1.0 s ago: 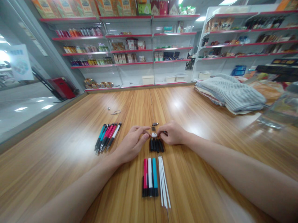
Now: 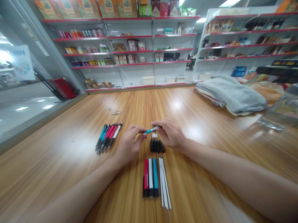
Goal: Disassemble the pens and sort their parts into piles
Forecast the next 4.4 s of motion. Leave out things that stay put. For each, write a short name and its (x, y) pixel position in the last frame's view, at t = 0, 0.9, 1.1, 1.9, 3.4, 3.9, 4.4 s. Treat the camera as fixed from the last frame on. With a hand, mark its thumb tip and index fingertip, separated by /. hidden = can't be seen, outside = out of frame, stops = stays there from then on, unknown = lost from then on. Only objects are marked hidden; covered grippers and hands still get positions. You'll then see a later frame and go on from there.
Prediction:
teal pen barrel: (152, 130) (144, 129) (142, 136) (136, 177) (140, 177) stops
left hand: (145, 135)/(147, 134) (137, 127)/(138, 126) (136, 127)/(138, 129) (143, 160)/(139, 158) (146, 140)/(142, 146) (147, 140)/(142, 146) (120, 131)/(117, 133)
right hand: (158, 130)/(152, 125) (155, 133)/(152, 130) (158, 131)/(155, 131) (157, 132)/(155, 132) unknown

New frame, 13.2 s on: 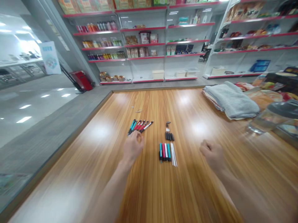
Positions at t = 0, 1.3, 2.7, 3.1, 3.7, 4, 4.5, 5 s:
white pen with black grip: (147, 126) (152, 128) (164, 126) stops
left hand: (140, 138)/(139, 138) (150, 129)/(149, 129) (157, 124)/(158, 126) stops
right hand: (197, 140)/(201, 146) (182, 128)/(186, 131) (173, 128)/(172, 134) (176, 126)/(176, 134) stops

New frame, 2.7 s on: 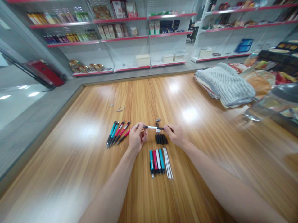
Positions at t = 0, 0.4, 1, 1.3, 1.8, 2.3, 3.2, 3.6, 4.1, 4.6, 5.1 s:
right hand: (165, 127)/(164, 133) (167, 124)/(169, 134) (167, 124)/(170, 134) (168, 124)/(171, 133) (168, 124)/(170, 134) (168, 124)/(170, 134) (168, 124)/(170, 133) (168, 124)/(170, 134) (168, 124)/(170, 133) (168, 124)/(169, 133) (166, 126)/(166, 134)

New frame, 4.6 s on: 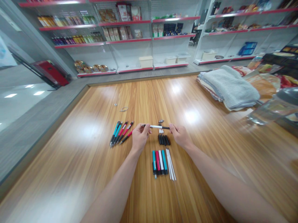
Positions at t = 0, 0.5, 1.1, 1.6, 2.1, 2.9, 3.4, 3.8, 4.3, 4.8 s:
white pen with black grip: (157, 127) (155, 129) (149, 125) (147, 120) (154, 127) (178, 124) (173, 124) stops
small silver pen tip: hidden hidden (167, 126) (163, 125) (158, 131) (156, 128) (156, 120) (155, 121) (157, 122) (157, 121)
left hand: (149, 125)/(149, 128) (152, 128)/(154, 127) (145, 124)/(147, 124) (146, 125)/(146, 123) (156, 132)/(155, 128) (155, 130)/(153, 125) (156, 122)/(158, 121) (154, 122)/(156, 119) (155, 121)/(158, 119) (157, 121)/(159, 120)
right hand: (171, 125)/(172, 134) (169, 127)/(169, 135) (168, 127)/(167, 128) (165, 126)/(165, 125) (158, 135)/(161, 135) (180, 114)/(178, 120) (168, 117)/(169, 122) (167, 119)/(166, 120) stops

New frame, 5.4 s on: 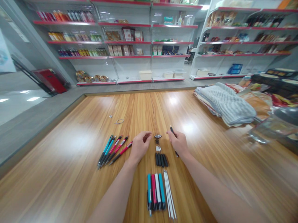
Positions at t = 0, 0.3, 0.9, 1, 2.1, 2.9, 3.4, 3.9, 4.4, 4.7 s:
white pen with black grip: (174, 140) (177, 146) (160, 146) (158, 144) (158, 148) stops
left hand: (151, 138)/(152, 135) (138, 145)/(139, 143) (152, 149)/(156, 142) (150, 147)/(154, 141) (154, 149)/(156, 148) (153, 148)/(154, 149) (153, 150)/(154, 151) (153, 150)/(154, 151) (152, 151)/(151, 155) (154, 148)/(154, 149)
right hand: (170, 132)/(168, 137) (180, 134)/(174, 138) (167, 145)/(164, 145) (167, 145)/(164, 145) (164, 146)/(166, 153) (162, 148)/(162, 151) (162, 147)/(164, 153) (161, 148)/(163, 152) (160, 148)/(160, 151) (161, 147)/(162, 152)

